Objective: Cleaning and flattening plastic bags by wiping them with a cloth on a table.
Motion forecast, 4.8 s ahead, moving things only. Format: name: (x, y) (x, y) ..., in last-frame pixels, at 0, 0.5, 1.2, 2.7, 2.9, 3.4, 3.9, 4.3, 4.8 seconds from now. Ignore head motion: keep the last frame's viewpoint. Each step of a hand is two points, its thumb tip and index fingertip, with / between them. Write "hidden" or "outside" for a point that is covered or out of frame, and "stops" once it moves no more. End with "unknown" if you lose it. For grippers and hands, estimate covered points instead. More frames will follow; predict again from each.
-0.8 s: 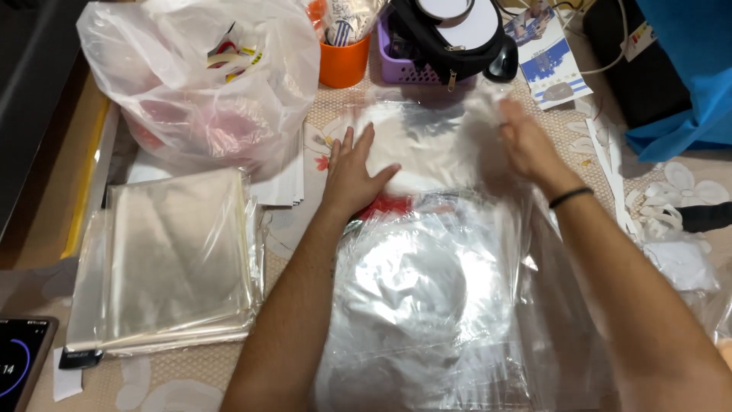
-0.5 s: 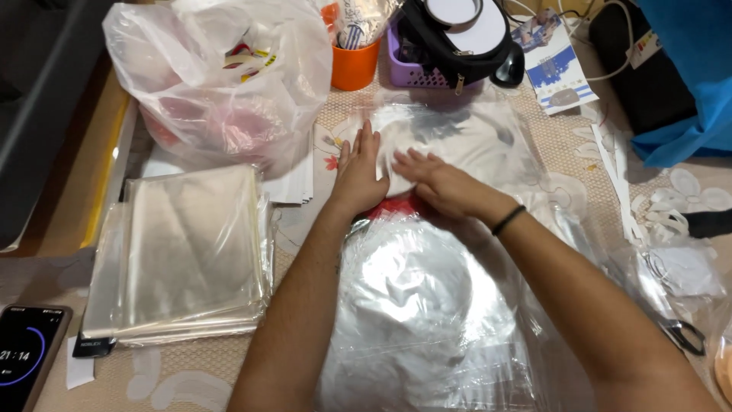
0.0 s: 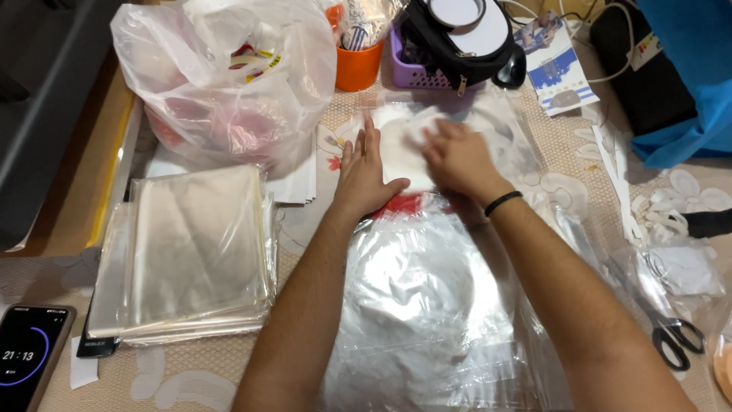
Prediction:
small white wiping cloth: (428, 126) (445, 127) (450, 133) (604, 238) (610, 173) (539, 159) (529, 161) (527, 166) (532, 163)
flat clear plastic bag with red seal strip: (448, 147) (443, 148) (445, 146) (472, 160) (472, 160) (454, 154) (454, 155) (443, 156) (447, 152)
left hand: (407, 184)/(369, 119) (408, 187)/(372, 118) (407, 186)/(371, 119) (479, 266)/(468, 211) (354, 124)/(325, 133) (359, 106)/(336, 119) (358, 101)/(358, 122) (356, 123)/(351, 130) (380, 135)/(345, 132)
right hand: (423, 148)/(421, 133) (434, 148)/(438, 144) (429, 163)/(417, 141) (597, 236)/(602, 226) (594, 171)/(602, 164) (540, 160)/(535, 136) (525, 164)/(522, 141) (519, 160)/(525, 151) (521, 158)/(525, 150)

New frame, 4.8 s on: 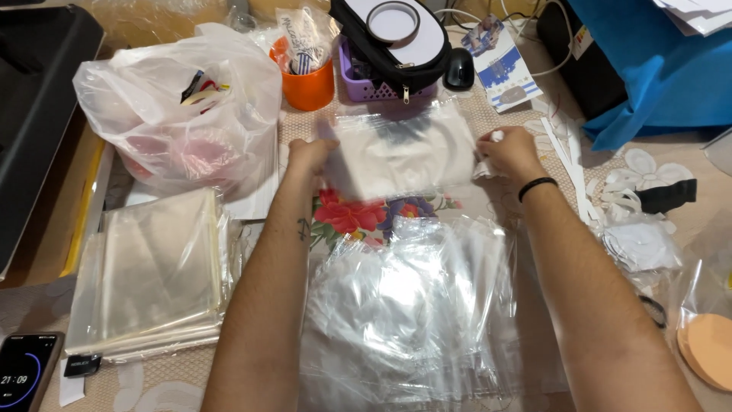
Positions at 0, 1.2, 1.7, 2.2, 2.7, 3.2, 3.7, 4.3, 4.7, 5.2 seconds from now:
small white wiping cloth: (486, 154) (472, 163) (449, 184) hidden hidden hidden hidden hidden hidden (450, 188)
left hand: (338, 145)/(310, 145) (338, 144)/(313, 128) (414, 121)/(396, 115) (419, 119)/(400, 115) (421, 117)/(404, 115) (419, 121)/(412, 113) (390, 114)/(374, 114) (387, 119)/(371, 115) (399, 135)/(375, 113) (375, 200)/(384, 183)
right hand: (475, 151)/(479, 143) (467, 163)/(461, 150) (433, 199)/(440, 173) (424, 212)/(423, 197) (401, 205)/(411, 197) (391, 197)/(399, 194) (435, 203)/(438, 187) (376, 206)/(381, 199) (404, 190)/(412, 176) (452, 196)/(454, 184)

